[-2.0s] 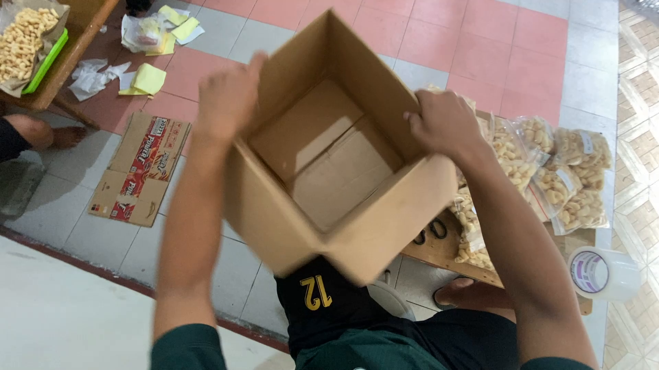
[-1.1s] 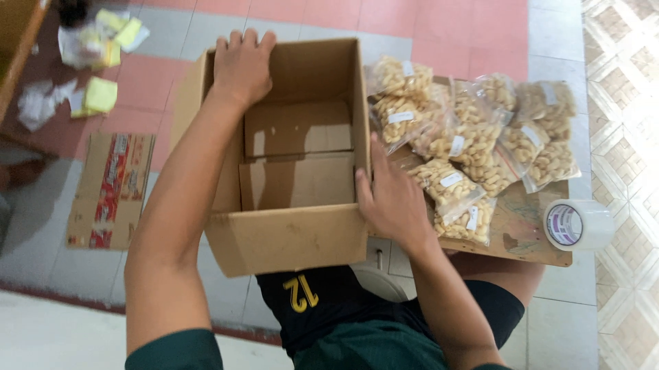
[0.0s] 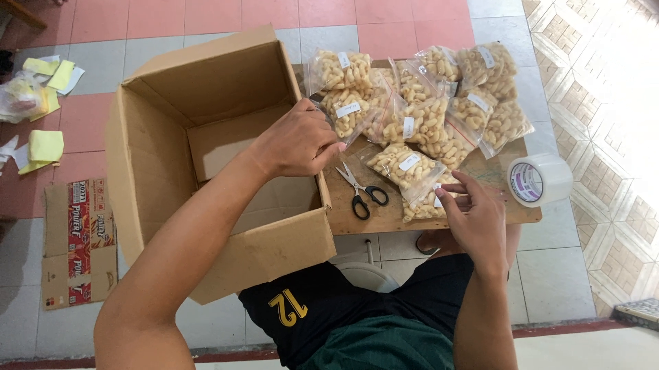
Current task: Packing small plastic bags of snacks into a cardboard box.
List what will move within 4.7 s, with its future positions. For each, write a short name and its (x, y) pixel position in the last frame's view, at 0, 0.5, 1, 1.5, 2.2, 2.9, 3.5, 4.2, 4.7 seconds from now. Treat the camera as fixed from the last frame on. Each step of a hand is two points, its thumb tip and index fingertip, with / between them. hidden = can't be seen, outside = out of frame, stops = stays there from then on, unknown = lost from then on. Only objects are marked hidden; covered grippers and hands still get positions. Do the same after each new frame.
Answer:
large open cardboard box: (221, 164) (221, 162) (222, 164) (230, 167) (235, 165) stops
labeled clear snack bag: (404, 166) (404, 166) (404, 152) (396, 151) (399, 153) (411, 160) (411, 156) (393, 177) (392, 179)
left hand: (344, 147)/(320, 157) (339, 142)/(316, 154) (338, 142)/(318, 152) (343, 160)/(323, 168) (381, 178)/(397, 126) (399, 175)/(400, 136) (395, 168)/(395, 134) (392, 163)/(386, 148) (391, 161)/(383, 161)
right hand: (436, 189)/(452, 173) (396, 190)/(421, 147) (409, 173)/(429, 150) (406, 169)/(421, 147) (403, 167)/(419, 145) (444, 160)/(448, 152) (429, 170)/(439, 153) (429, 170)/(427, 158) (417, 176)/(423, 163)

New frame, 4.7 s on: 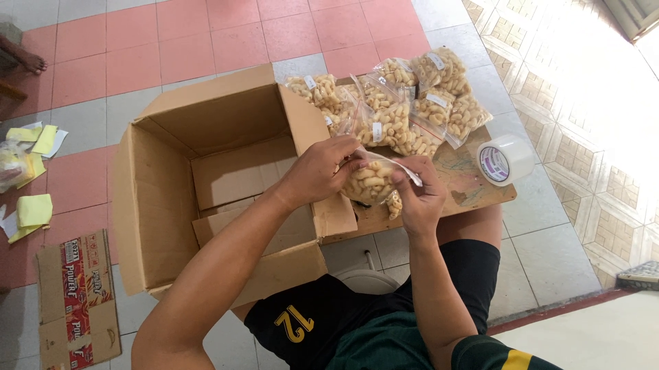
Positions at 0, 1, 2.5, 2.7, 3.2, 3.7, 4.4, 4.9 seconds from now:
labeled clear snack bag: (371, 178) (385, 182) (377, 182) (372, 180) (364, 173) (368, 172) (388, 150) (364, 131)
left hand: (366, 162)/(359, 163) (376, 181)/(367, 163) (374, 196)/(371, 166) (371, 188)/(368, 165) (372, 170)/(358, 162) (361, 145)/(370, 145) (365, 153)/(352, 115) (351, 140)/(342, 102)
right hand: (392, 171)/(396, 160) (417, 166)/(408, 159) (405, 189)/(408, 163) (394, 191)/(395, 156) (333, 217)/(385, 144) (353, 193)/(388, 144) (422, 172)/(415, 139) (375, 163)/(380, 134)

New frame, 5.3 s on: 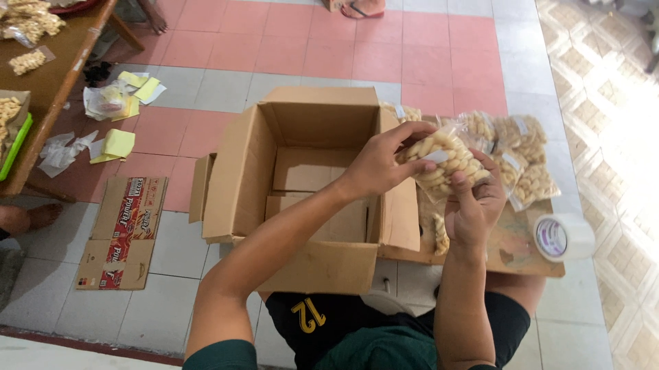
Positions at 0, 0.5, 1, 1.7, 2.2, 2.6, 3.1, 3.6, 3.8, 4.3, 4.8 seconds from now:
labeled clear snack bag: (445, 162) (318, 151) (251, 171) (289, 163) (287, 225) (285, 229) (282, 231) (281, 232) (280, 231) (287, 230) (287, 230)
left hand: (436, 167)/(433, 126) (306, 168)/(300, 133) (251, 192)/(225, 176) (221, 230)/(214, 213) (226, 232)/(237, 215) (224, 230)/(238, 215) (226, 229)/(240, 216) (227, 228)/(242, 217) (226, 229)/(242, 217) (228, 229)/(242, 219) (234, 222)/(239, 210)
right hand: (461, 174)/(477, 153) (328, 152)/(328, 76) (260, 165)/(238, 146) (289, 152)/(286, 147) (286, 214)/(284, 200) (310, 236)/(277, 210) (302, 228)/(274, 215) (303, 229)/(282, 216) (303, 232)/(272, 215) (272, 201)/(265, 188) (366, 143)/(363, 130)

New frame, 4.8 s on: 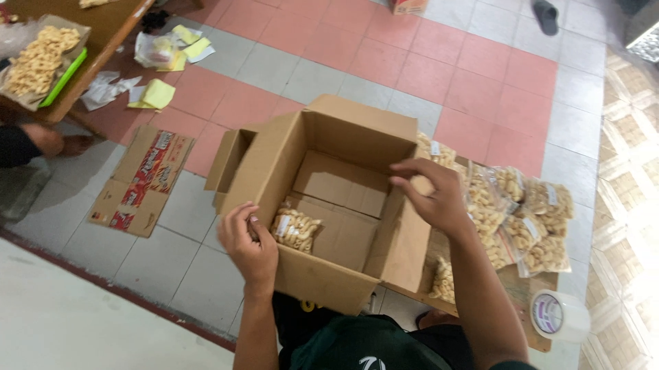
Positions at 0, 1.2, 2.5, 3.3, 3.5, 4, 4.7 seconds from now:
labeled clear snack bag: hidden (456, 206) (464, 219) (464, 233) (465, 230) (411, 235) (387, 234)
left hand: (250, 218)/(257, 209) (423, 254)/(412, 238) (423, 255)/(413, 237) (422, 256)/(412, 238) (422, 256)/(413, 236) (393, 230)/(403, 219) (358, 213)/(374, 206)
right hand: (391, 180)/(392, 168) (447, 229)/(461, 210) (455, 234)/(468, 225) (475, 228)/(488, 228) (486, 227)/(496, 219) (409, 247)/(421, 227) (404, 223)/(402, 217)

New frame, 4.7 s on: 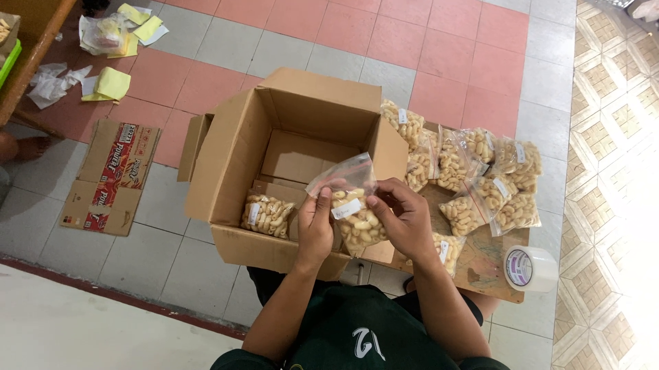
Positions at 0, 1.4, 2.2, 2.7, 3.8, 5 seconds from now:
labeled clear snack bag: (352, 209) (361, 227) (363, 227) (361, 229) (366, 220) (364, 224)
left hand: (323, 190)/(340, 181) (344, 200)/(359, 195) (357, 198)/(367, 194) (356, 200)/(365, 199) (365, 207)/(362, 193) (349, 196)/(352, 198)
right hand: (369, 196)/(367, 189) (377, 189)/(374, 185) (368, 194)/(369, 182) (365, 196)/(371, 182) (381, 196)/(392, 178) (347, 232)/(350, 206)

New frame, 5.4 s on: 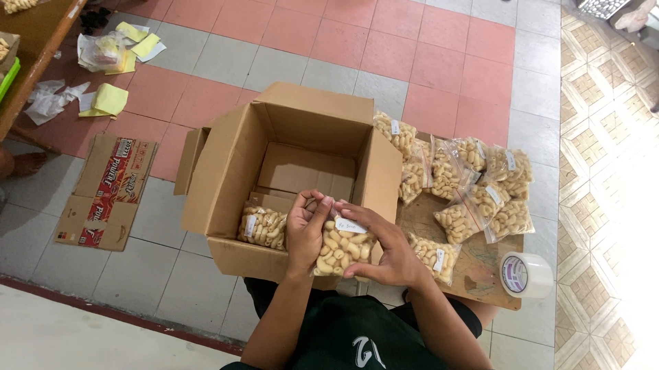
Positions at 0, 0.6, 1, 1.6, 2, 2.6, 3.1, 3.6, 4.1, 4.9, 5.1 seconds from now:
labeled clear snack bag: (344, 245) (364, 218) (367, 214) (359, 207) (356, 221) (363, 209) (355, 200) (313, 182) (284, 181) (269, 194) (269, 194)
left hand: (325, 201)/(319, 200) (341, 210)/(330, 187) (367, 234)/(345, 183) (350, 223)/(327, 183) (318, 202)/(328, 198) (323, 218)/(343, 207) (344, 224)/(330, 197) (288, 214)/(278, 200) (244, 207)/(244, 191) (220, 220)/(216, 186) (221, 220)/(218, 186)
right hand: (341, 277)/(344, 213) (359, 249)/(376, 190) (362, 240)/(385, 182) (350, 236)/(379, 180) (356, 246)/(384, 180) (373, 223)/(378, 185) (360, 220)/(365, 185) (321, 201)/(323, 166) (297, 186)/(293, 172) (272, 191)/(281, 190) (277, 192)/(279, 173)

